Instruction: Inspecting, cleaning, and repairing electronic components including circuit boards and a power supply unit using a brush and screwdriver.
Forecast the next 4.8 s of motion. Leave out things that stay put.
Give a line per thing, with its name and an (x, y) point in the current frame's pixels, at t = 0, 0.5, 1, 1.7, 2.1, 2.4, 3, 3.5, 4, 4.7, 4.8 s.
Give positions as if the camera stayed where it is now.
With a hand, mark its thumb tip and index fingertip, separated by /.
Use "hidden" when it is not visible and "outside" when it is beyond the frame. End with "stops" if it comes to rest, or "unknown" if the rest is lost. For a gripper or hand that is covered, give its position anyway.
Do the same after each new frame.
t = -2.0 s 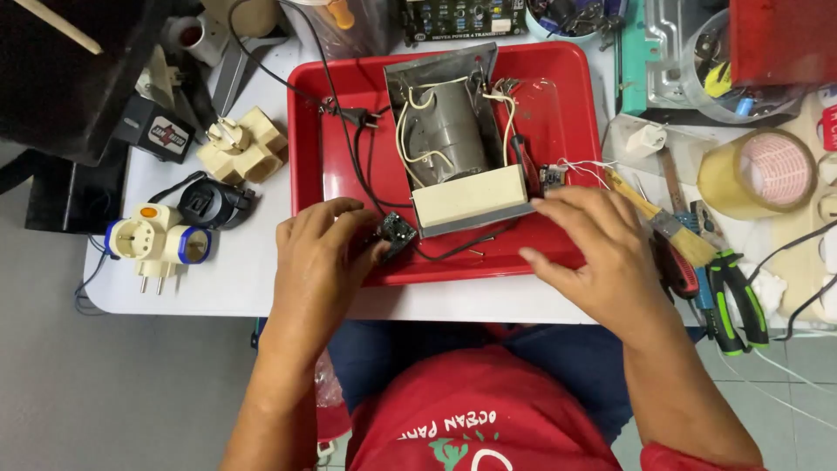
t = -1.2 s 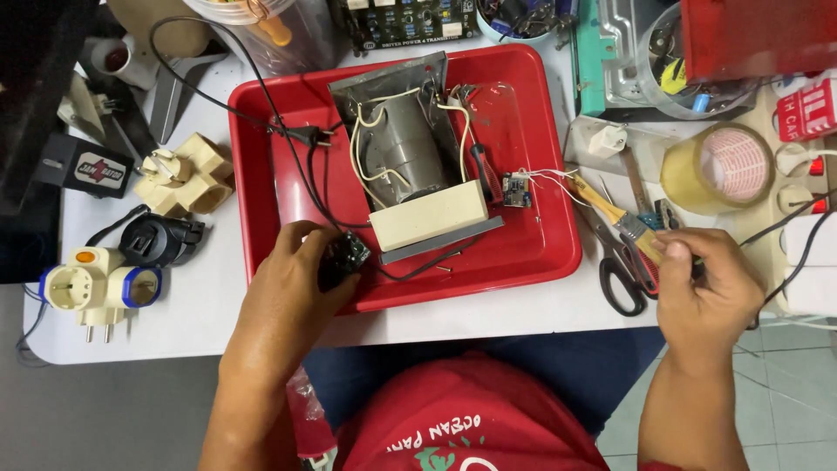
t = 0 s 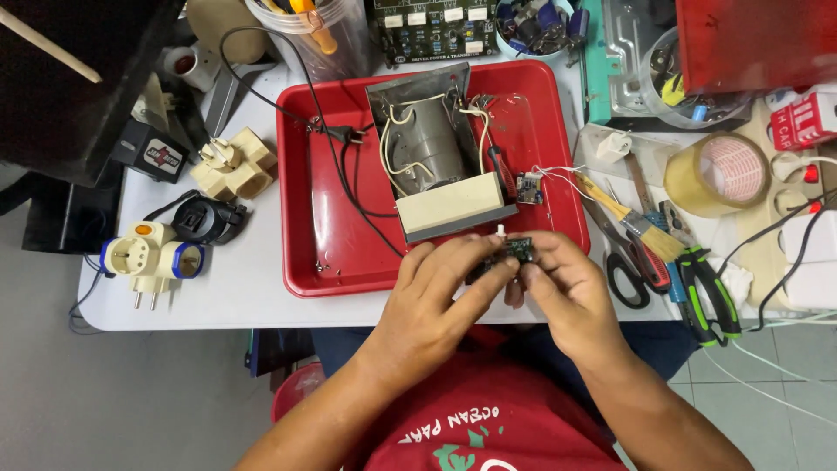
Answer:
green circuit board with white-tipped switch: (509, 254) (478, 206) (455, 198) (431, 195) (415, 197) (425, 201) (433, 202) (459, 210) (478, 229) stops
left hand: (484, 282)/(509, 263) (483, 226)/(478, 178) (442, 212)/(445, 171) (417, 204)/(425, 181) (407, 206)/(415, 188) (403, 215)/(412, 198) (406, 210)/(410, 215) (434, 217)/(435, 222) (431, 214)/(420, 211) (432, 213)/(433, 219) (431, 215)/(435, 220)
right hand: (526, 267)/(512, 244) (509, 214)/(496, 185) (487, 212)/(480, 186) (458, 211)/(459, 181) (443, 213)/(445, 183) (457, 204)/(448, 188) (466, 213)/(464, 205) (491, 219)/(489, 215) (522, 238)/(514, 249) stops

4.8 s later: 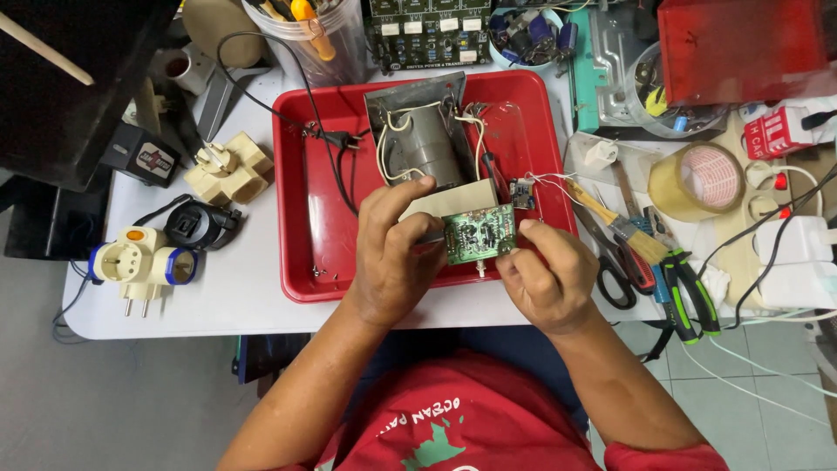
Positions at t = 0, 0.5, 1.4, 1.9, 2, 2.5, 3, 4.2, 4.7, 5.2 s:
green circuit board with white-tipped switch: (480, 234) (484, 238) (465, 182) (459, 177) (457, 177) (451, 173) (448, 170) (441, 171) (384, 140) (424, 85)
left hand: (430, 219)/(435, 224) (462, 237)/(459, 239) (446, 203)/(442, 194) (440, 206)/(430, 200) (437, 204)/(429, 199) (432, 205)/(423, 198) (427, 203)/(419, 197) (428, 199)/(413, 177) (393, 159)/(384, 134) (428, 109)/(424, 87)
right hand: (519, 245)/(515, 253) (525, 234)/(521, 239) (501, 220)/(531, 169) (482, 199)/(485, 144) (480, 199)/(482, 144) (476, 193)/(474, 139) (473, 186)/(471, 133) (470, 189)/(463, 133) (517, 221)/(527, 190) (563, 189)/(555, 167)

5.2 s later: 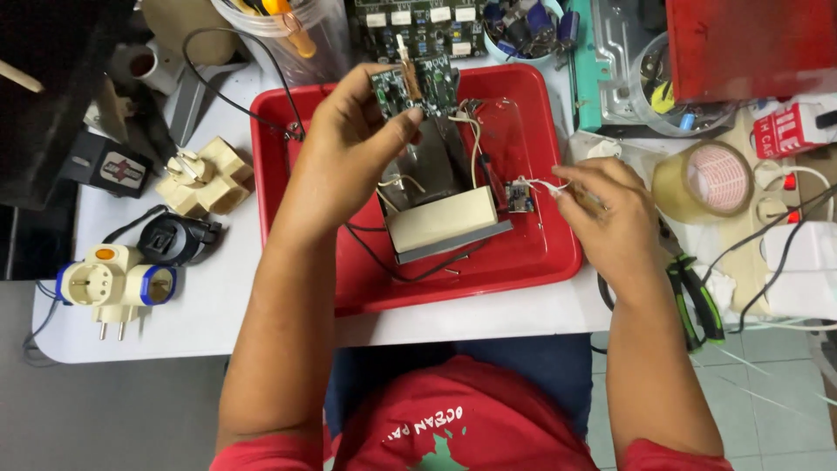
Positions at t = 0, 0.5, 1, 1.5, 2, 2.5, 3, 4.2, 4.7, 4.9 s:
green circuit board with white-tipped switch: (413, 88) (410, 89) (412, 94) (408, 83) (333, 41) (357, 47) (403, 79) (402, 81) (396, 77) (395, 76)
small blue module with white and blue wires: (519, 196) (517, 203) (566, 160) (543, 139) (484, 169) (456, 175) (436, 206) (427, 202) stops
left hand: (419, 114)/(414, 90) (413, 115)/(410, 82) (411, 118)/(415, 82) (408, 110)/(409, 74) (334, 61)/(331, 40) (349, 66)/(336, 51) (395, 95)/(388, 80) (394, 127)/(389, 76) (387, 120)/(383, 76) (388, 118)/(381, 76)
right hand: (563, 193)/(554, 170) (545, 191)/(537, 186) (613, 105)/(611, 98) (581, 15)/(582, 10) (462, 80)/(462, 82) (456, 103)/(448, 104) (441, 125)/(430, 121) (436, 131)/(436, 118) (438, 122)/(437, 111) (442, 115)/(440, 107)

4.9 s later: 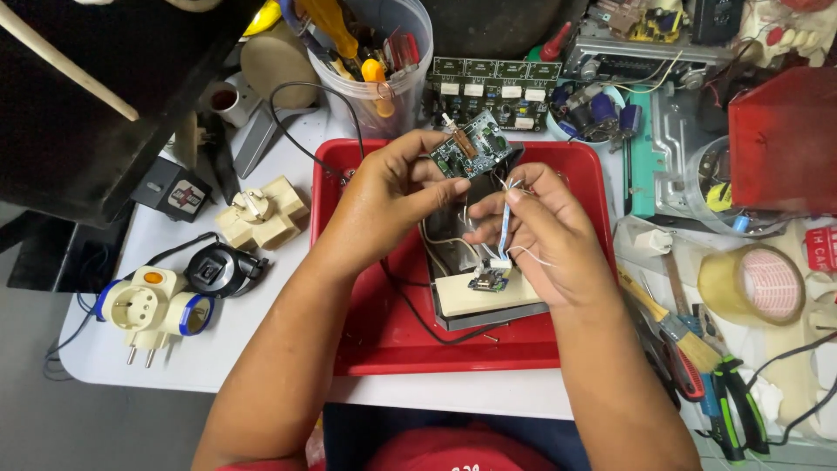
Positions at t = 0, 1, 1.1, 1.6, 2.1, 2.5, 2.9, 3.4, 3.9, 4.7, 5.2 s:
green circuit board with white-tipped switch: (471, 149) (480, 156) (480, 156) (480, 158) (483, 161) (484, 163) (483, 163) (483, 164) (475, 156) (463, 173) (471, 177)
small blue module with white and blue wires: (489, 280) (491, 272) (491, 272) (491, 272) (491, 270) (490, 269) (490, 269) (490, 269) (491, 268) (509, 260) (512, 258)
left hand: (458, 187)/(456, 146) (465, 199)/(466, 149) (465, 199)/(466, 149) (466, 201)/(468, 151) (470, 204)/(473, 157) (476, 205)/(475, 159) (470, 204)/(475, 159) (472, 205)/(477, 159) (466, 197)/(464, 158) (451, 167)/(451, 159) (441, 160)/(451, 169)
right hand: (512, 192)/(509, 183) (504, 196)/(508, 190) (503, 196)/(507, 191) (498, 200)/(505, 200) (494, 202)/(502, 205) (492, 204)/(497, 207) (493, 205)/(496, 197) (496, 204)/(496, 198) (497, 202)/(499, 197) (537, 188)/(537, 184) (553, 196)/(547, 186)

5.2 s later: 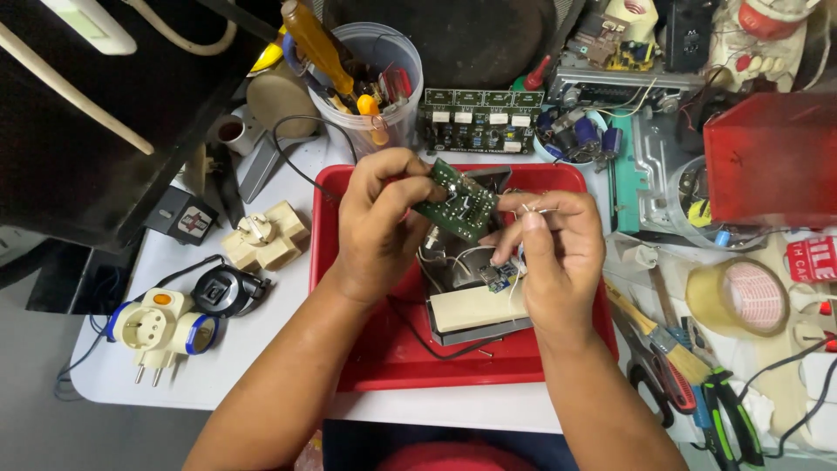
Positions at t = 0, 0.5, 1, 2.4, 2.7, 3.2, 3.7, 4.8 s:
green circuit board with white-tipped switch: (458, 201) (468, 217) (454, 200) (462, 181) (463, 181) (464, 181) (447, 166) (443, 166)
small blue module with white and blue wires: (498, 276) (503, 278) (508, 274) hidden hidden hidden (501, 264) (484, 267)
left hand: (430, 186)/(439, 194) (438, 197)/(447, 207) (451, 212)/(442, 183) (459, 217)/(448, 174) (468, 214)/(454, 170) (463, 215)/(449, 173) (448, 204)/(431, 164) (442, 200)/(424, 161)
right hand: (535, 218)/(529, 208) (540, 219)/(539, 212) (538, 206)/(535, 201) (491, 216)/(492, 214) (493, 217)/(491, 216) (494, 216)/(488, 218) (511, 207)/(502, 210) (529, 190)/(505, 208)

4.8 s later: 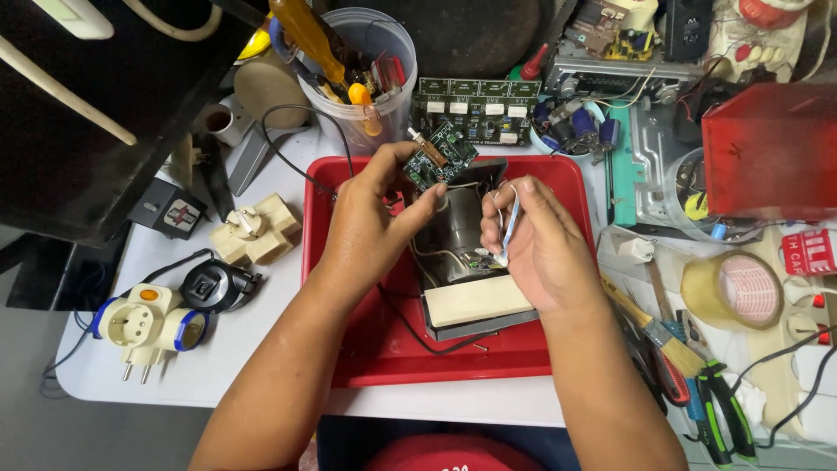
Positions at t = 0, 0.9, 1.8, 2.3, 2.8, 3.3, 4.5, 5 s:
green circuit board with white-tipped switch: (439, 157) (443, 157) (447, 159) (449, 161) (449, 159) (473, 201) stops
small blue module with white and blue wires: (481, 260) (470, 248) (465, 252) (469, 267) stops
left hand: (438, 192)/(419, 152) (439, 193)/(422, 153) (448, 198)/(429, 157) (445, 198)/(428, 155) (445, 197)/(429, 150) (449, 181)/(461, 233) (435, 168)/(463, 237) (436, 171)/(461, 238)
right hand: (528, 182)/(503, 201) (491, 214)/(492, 172) (500, 201)/(487, 197) (500, 201)/(492, 198) (494, 214)/(474, 205) (508, 205)/(503, 182) (501, 206)/(502, 194) (501, 207)/(502, 194)

